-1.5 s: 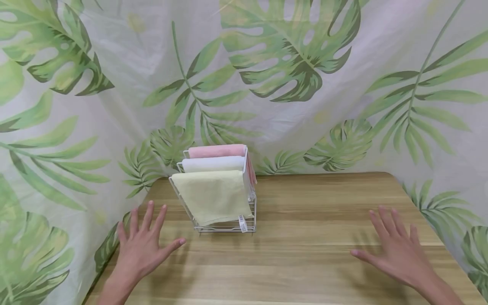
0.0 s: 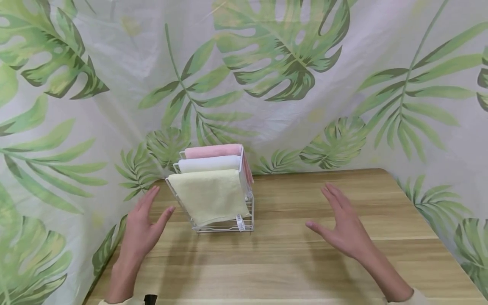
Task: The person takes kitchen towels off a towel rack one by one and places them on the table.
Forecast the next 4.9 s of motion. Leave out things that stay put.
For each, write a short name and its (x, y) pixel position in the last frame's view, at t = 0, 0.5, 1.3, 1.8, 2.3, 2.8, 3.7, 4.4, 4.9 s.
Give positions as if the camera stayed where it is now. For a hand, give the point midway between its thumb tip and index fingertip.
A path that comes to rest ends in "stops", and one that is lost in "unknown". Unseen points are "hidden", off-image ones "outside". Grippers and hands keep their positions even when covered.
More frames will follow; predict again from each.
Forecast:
pale yellow towel: (211, 196) (211, 196) (211, 196) (211, 196) (211, 196) (211, 196) (214, 197) (213, 194) (208, 186)
left hand: (159, 197) (157, 182) (163, 179) stops
right hand: (304, 204) (288, 202) (251, 191) (224, 175) (203, 171) (195, 171) (199, 175) (195, 168) (192, 160)

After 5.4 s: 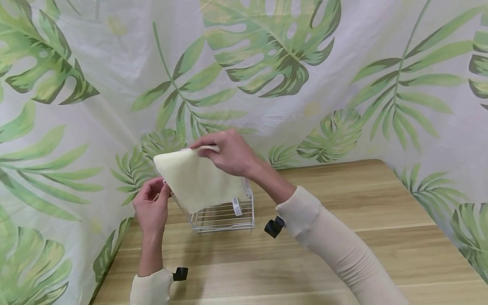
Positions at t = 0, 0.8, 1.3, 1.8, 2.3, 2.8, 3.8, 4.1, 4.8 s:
pale yellow towel: (204, 178) (212, 159) (232, 152) (255, 150) (285, 151) (300, 169) (292, 218) (291, 227) (288, 240)
right hand: (187, 151) (201, 125) (228, 119) (251, 113) (283, 117) (292, 139) (282, 191) (280, 201) (275, 211)

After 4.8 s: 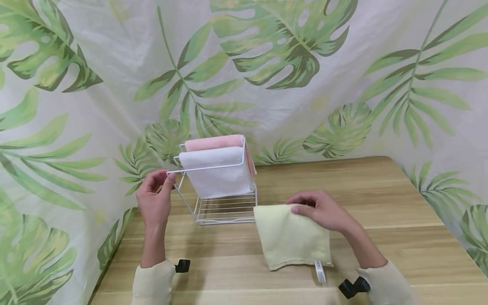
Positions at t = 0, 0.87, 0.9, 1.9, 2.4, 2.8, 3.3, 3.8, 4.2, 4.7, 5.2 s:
pale yellow towel: (293, 236) (289, 224) stops
right hand: (279, 206) (277, 191) (277, 191) (275, 193) (274, 191) (268, 179) (246, 157) (224, 146) (212, 144) (204, 149) (203, 153)

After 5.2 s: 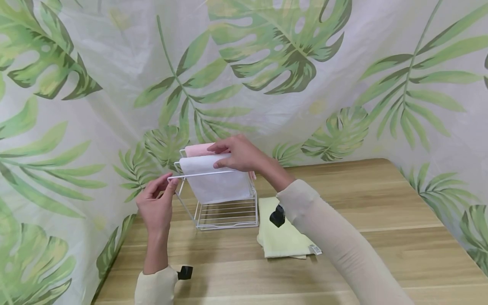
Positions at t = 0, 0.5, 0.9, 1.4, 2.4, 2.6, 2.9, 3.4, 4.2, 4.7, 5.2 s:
white towel: (218, 178) (219, 179) (218, 178) (213, 171) (204, 135) (205, 129) (222, 120) (258, 124) (303, 146) (323, 172) (335, 189)
right hand: (203, 158) (205, 161) (203, 158) (198, 147) (201, 105) (205, 99) (223, 89) (255, 92) (299, 116) (317, 144) (329, 164)

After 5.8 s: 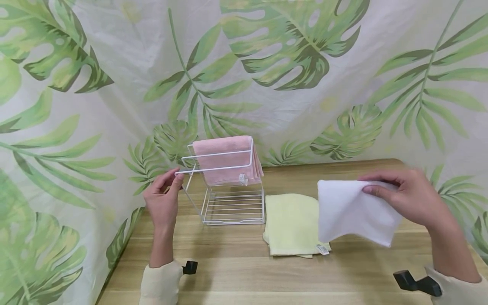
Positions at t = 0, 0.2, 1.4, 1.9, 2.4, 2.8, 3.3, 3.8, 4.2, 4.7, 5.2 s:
white towel: (357, 212) (360, 221) (357, 237) (350, 226) (344, 224) (344, 223) (342, 222) (342, 224) (333, 231) stops
right hand: (351, 184) (353, 191) (343, 199) (337, 190) (330, 191) (327, 194) (325, 196) (325, 193) (320, 185) (301, 168) (280, 155)

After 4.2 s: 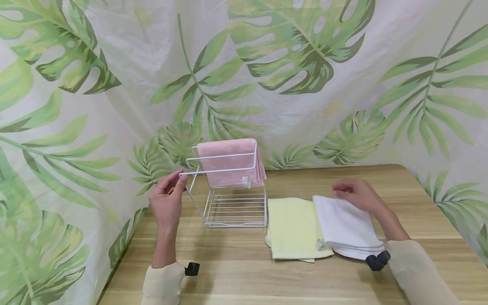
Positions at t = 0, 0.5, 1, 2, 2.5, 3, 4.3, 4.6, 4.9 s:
right hand: (323, 189) (304, 172) (283, 158) (252, 138) (235, 139) (225, 140) (217, 145) (218, 144) (218, 140)

